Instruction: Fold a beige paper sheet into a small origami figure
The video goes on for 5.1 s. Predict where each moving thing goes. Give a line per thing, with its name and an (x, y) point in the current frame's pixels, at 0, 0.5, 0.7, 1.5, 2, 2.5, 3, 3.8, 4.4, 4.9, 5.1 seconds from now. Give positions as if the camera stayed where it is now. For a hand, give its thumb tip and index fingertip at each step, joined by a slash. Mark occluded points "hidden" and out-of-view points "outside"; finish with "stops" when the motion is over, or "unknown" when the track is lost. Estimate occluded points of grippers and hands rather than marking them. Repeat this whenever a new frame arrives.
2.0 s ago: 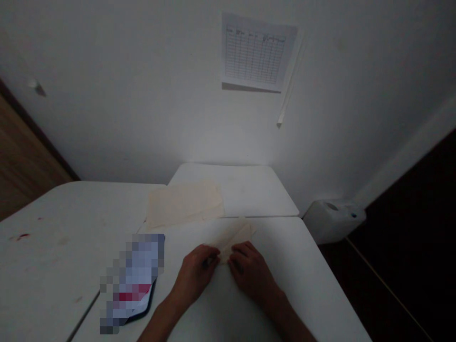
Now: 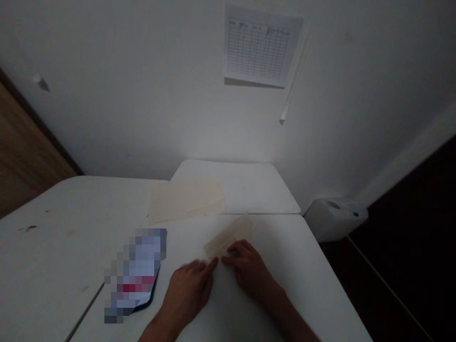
folded beige origami paper: (232, 237) (231, 236) (232, 236) (231, 237) (232, 237) (231, 236) (231, 237) (231, 237) (235, 256) (232, 247) (231, 244)
left hand: (207, 275)/(219, 261) (203, 272)/(212, 259) (204, 271)/(213, 259) (203, 270)/(211, 260) (203, 270)/(209, 260) (203, 270)/(210, 257) (209, 271)/(219, 249) (205, 268)/(211, 258) (202, 266)/(210, 258) (225, 270)/(235, 262) (239, 267)/(242, 259)
right hand: (233, 262)/(220, 261) (233, 263)/(221, 261) (231, 265)/(221, 262) (231, 266)/(220, 261) (233, 264)/(223, 261) (231, 264)/(224, 261) (231, 264)/(223, 262) (231, 265)/(223, 262) (255, 241)/(255, 224) (249, 246)/(248, 227) (251, 243)/(251, 225)

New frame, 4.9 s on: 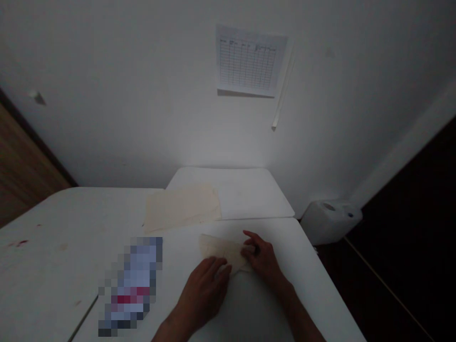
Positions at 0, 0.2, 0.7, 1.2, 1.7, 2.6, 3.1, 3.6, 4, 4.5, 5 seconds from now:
folded beige origami paper: (228, 254) (228, 250) (226, 248) (222, 248) (223, 249) (218, 252) (217, 251) (218, 252) stops
left hand: (222, 277)/(231, 269) (236, 273)/(238, 265) (241, 269)/(241, 266) (245, 263)/(242, 269) (241, 257)/(240, 263) (235, 261)/(241, 265) (231, 270)/(242, 267) (232, 271)/(244, 268) (232, 271)/(242, 271) (233, 271)/(244, 267) (228, 275)/(243, 268)
right hand: (245, 251)/(243, 232) (247, 249)/(246, 230) (251, 251)/(249, 230) (250, 249)/(250, 230) (258, 249)/(253, 244) (249, 259)/(246, 257) (249, 258)/(246, 258) (247, 267)/(241, 267) (250, 258)/(246, 256) (247, 267)/(240, 267) (254, 253)/(249, 244)

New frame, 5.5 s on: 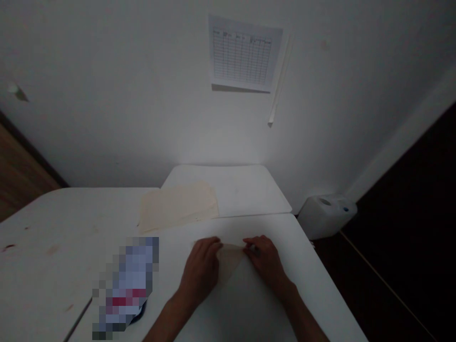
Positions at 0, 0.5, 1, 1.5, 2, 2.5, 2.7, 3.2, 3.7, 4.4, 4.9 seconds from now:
folded beige origami paper: (225, 260) (223, 263) (222, 260) (227, 263) (226, 266) (225, 267) (222, 267) (221, 268) (222, 269) (221, 255) (223, 250)
left hand: (211, 257)/(223, 243) (201, 256)/(205, 255) (198, 260)/(206, 258) (215, 278)/(227, 256) (216, 277)/(228, 261) (215, 277)/(227, 258) (211, 280)/(217, 259) (204, 274)/(204, 261) (204, 262)/(206, 257) (194, 265)/(201, 259) (198, 267)/(210, 262)
right hand: (248, 247)/(243, 242) (254, 251)/(244, 249) (251, 254)/(243, 254) (250, 258)/(241, 257) (244, 261)/(236, 260) (237, 267)/(223, 255) (238, 265)/(228, 252) (241, 257)/(239, 256) (242, 255)/(236, 246) (246, 250)/(244, 255) (248, 254)/(241, 254)

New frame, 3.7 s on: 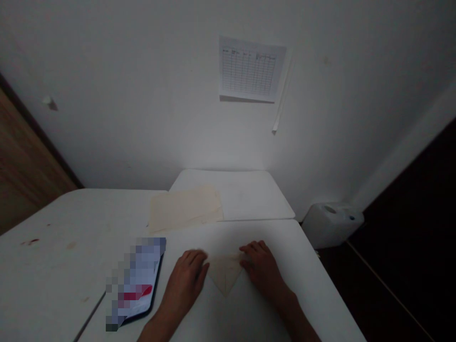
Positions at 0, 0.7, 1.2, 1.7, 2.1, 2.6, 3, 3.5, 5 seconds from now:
folded beige origami paper: (225, 272) (225, 258) (227, 253) (220, 255) (222, 254) (224, 255) (223, 254) (212, 255) (210, 257)
left hand: (208, 264)/(210, 259) (199, 265)/(206, 260) (203, 268)/(214, 264) (209, 276)/(218, 267) (211, 274)/(218, 268) (206, 273)/(213, 271) (207, 265)/(211, 267) (203, 263)/(204, 252) (200, 275)/(209, 270)
right hand: (245, 260)/(240, 250) (249, 254)/(247, 258) (251, 258)/(244, 258) (232, 283)/(218, 265) (230, 278)/(221, 260) (243, 267)/(237, 256) (239, 259)/(234, 262) (217, 258)/(216, 261) (214, 257)/(207, 255)

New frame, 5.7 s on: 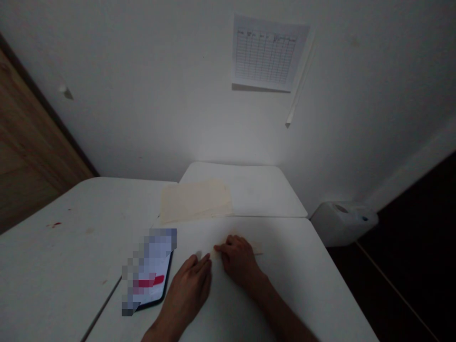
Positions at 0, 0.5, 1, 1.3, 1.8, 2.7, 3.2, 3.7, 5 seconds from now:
folded beige origami paper: (218, 252) (217, 252) (217, 252) (218, 252) (217, 252) (228, 251) (243, 249) stops
left hand: (208, 272)/(216, 265) (207, 273)/(214, 265) (207, 274)/(214, 262) (205, 275)/(218, 255) (204, 274)/(209, 260) (211, 240)/(215, 234) (239, 250)/(238, 251) (240, 248)/(239, 250) (240, 250)/(247, 248)
right hand: (223, 253)/(214, 249) (215, 251)/(216, 251) (215, 255)/(215, 249) (215, 255)/(214, 249) (216, 256)/(214, 249) (252, 249)/(253, 239) (252, 251)/(255, 245) (254, 247)/(251, 242) (256, 254)/(247, 255)

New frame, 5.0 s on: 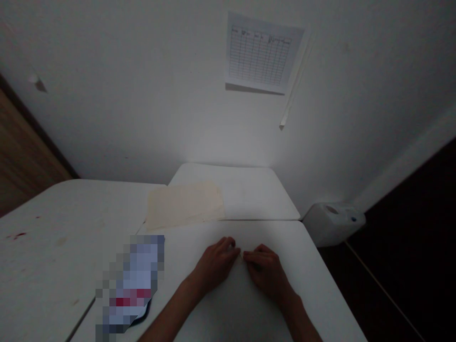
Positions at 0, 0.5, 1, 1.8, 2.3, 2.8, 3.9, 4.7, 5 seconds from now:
folded beige origami paper: (238, 256) (238, 256) (237, 256) (239, 256) (237, 257) (233, 258) (227, 242) stops
left hand: (233, 256)/(241, 254) (232, 257)/(241, 255) (231, 257)/(241, 254) (232, 257)/(239, 254) (232, 257)/(239, 254) (226, 245)/(230, 241) (212, 257)/(219, 252) (213, 254)/(215, 249) (215, 253)/(216, 249)
right hand: (250, 260)/(240, 262) (250, 260)/(241, 255) (250, 262)/(239, 253) (249, 257)/(248, 263) (246, 257)/(245, 260) (247, 258)/(247, 256) (236, 249)/(237, 247) (227, 259)/(227, 268) (229, 257)/(230, 268)

